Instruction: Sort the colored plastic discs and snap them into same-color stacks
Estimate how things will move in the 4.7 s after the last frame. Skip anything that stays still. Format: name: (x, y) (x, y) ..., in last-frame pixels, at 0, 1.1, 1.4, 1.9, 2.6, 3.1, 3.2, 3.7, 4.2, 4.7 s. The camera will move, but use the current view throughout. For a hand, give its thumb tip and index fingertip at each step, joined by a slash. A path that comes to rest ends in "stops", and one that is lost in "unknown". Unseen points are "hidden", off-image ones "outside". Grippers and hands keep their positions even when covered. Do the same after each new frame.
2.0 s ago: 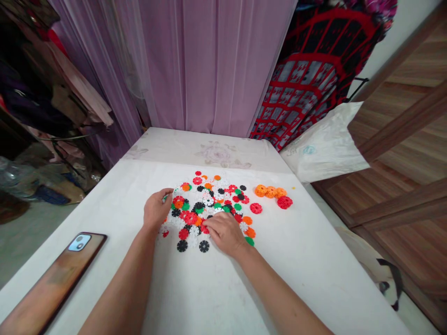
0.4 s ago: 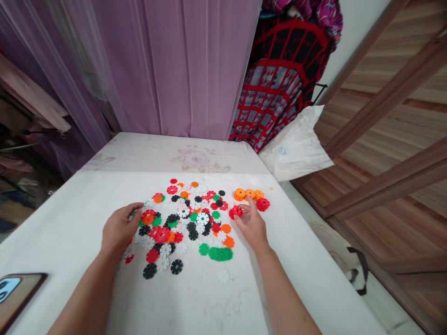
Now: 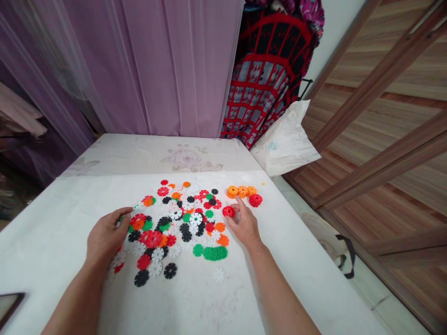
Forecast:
red plastic flower disc: (228, 211) (225, 209) (218, 204) (223, 202) (229, 211) stops
right hand: (230, 216)/(234, 195) (221, 207)/(219, 194) (214, 207)/(216, 192) (223, 207)/(220, 187) (230, 216)/(234, 198) (229, 215)/(233, 197) (229, 215)/(233, 196) (228, 215)/(233, 197) (215, 203)/(211, 203) (186, 219)/(181, 213)

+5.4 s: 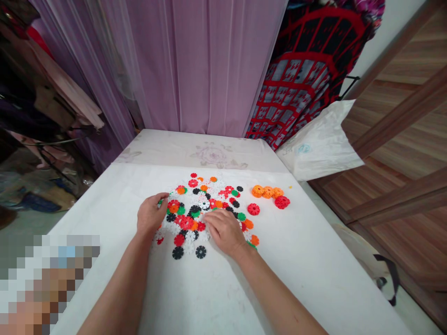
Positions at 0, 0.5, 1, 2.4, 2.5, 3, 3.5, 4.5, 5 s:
red plastic flower disc: (186, 223) (195, 216) (205, 215) (256, 207) (256, 207) (260, 210) (242, 224) (253, 219) (265, 205)
right hand: (209, 222)/(199, 221) (197, 225)/(191, 221) (203, 216)/(204, 213) (255, 211)/(257, 195) (255, 213)/(257, 197) (258, 211)/(260, 203) (246, 227)/(235, 220) (252, 225)/(256, 205) (261, 209)/(270, 195)

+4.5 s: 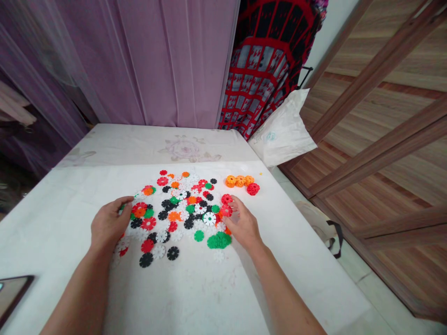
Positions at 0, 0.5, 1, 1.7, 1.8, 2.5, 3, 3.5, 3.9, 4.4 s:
red plastic flower disc: (226, 210) (238, 195) (231, 199) stops
right hand: (226, 217)/(229, 196) (233, 199)/(242, 185) (229, 203)/(236, 185) (227, 201)/(235, 184) (227, 200)/(235, 184) (228, 205)/(230, 187) stops

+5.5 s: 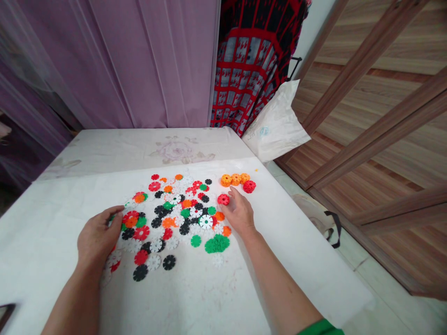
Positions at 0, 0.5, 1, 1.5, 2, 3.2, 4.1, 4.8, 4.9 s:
red plastic flower disc: (223, 199) (223, 199) (223, 199) (235, 194) (222, 202) (208, 219) hidden hidden hidden
left hand: (119, 212)/(121, 208) (120, 213)/(122, 209) (119, 212)/(122, 208) (120, 212)/(123, 209) (120, 212)/(122, 209) (120, 213)/(124, 208) (108, 215)/(117, 207) (114, 214)/(121, 208) (114, 214)/(121, 208)
right hand: (225, 205)/(229, 187) (225, 206)/(227, 190) (224, 205)/(226, 189) (233, 194)/(232, 199) (220, 207)/(218, 203) (212, 217)/(209, 213) (175, 233)/(169, 225) (189, 234)/(181, 230) (198, 225)/(192, 219)

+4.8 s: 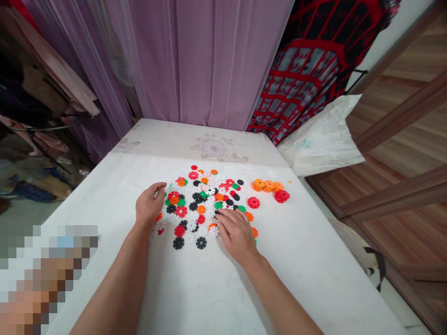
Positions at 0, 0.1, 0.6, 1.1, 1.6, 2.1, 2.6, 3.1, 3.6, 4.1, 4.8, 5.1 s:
red plastic flower disc: hidden hidden hidden (239, 228) (239, 229) (243, 193) (230, 174) (230, 182) (229, 178) (230, 178) (220, 199) (223, 202)
left hand: (162, 189)/(165, 186) (162, 189)/(166, 186) (163, 190)/(166, 186) (163, 189)/(166, 187) (163, 189)/(166, 187) (164, 189)/(166, 186) (163, 189)/(165, 187) (163, 189)/(166, 187) (163, 189)/(166, 187) (163, 189)/(167, 187) (210, 190)/(208, 199) (221, 199)/(216, 205)
right hand: (221, 223)/(214, 217) (228, 218)/(223, 210) (231, 214)/(224, 211) (235, 225)/(229, 214) (237, 230)/(233, 222) (241, 195)/(237, 194) (234, 171)/(229, 171) (228, 186)/(231, 183) (229, 184)/(228, 180) (233, 176)/(230, 175) (227, 203)/(217, 197) (231, 208)/(220, 200)

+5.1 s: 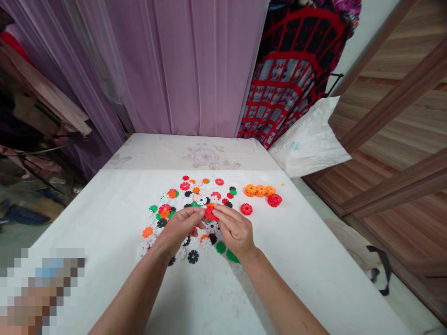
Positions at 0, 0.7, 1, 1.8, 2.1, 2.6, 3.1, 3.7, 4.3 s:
red plastic flower disc: (211, 212) (215, 216) (216, 218) (252, 207) (248, 208) stops
left hand: (208, 210)/(206, 216) (213, 217)/(207, 219) (216, 219)/(210, 222) (170, 198)/(167, 192) (146, 198)/(143, 188) (147, 204)/(143, 192) stops
right hand: (220, 218)/(207, 211) (222, 218)/(218, 221) (217, 226)/(218, 208) (250, 209)/(253, 201) (246, 211)/(249, 203) stops

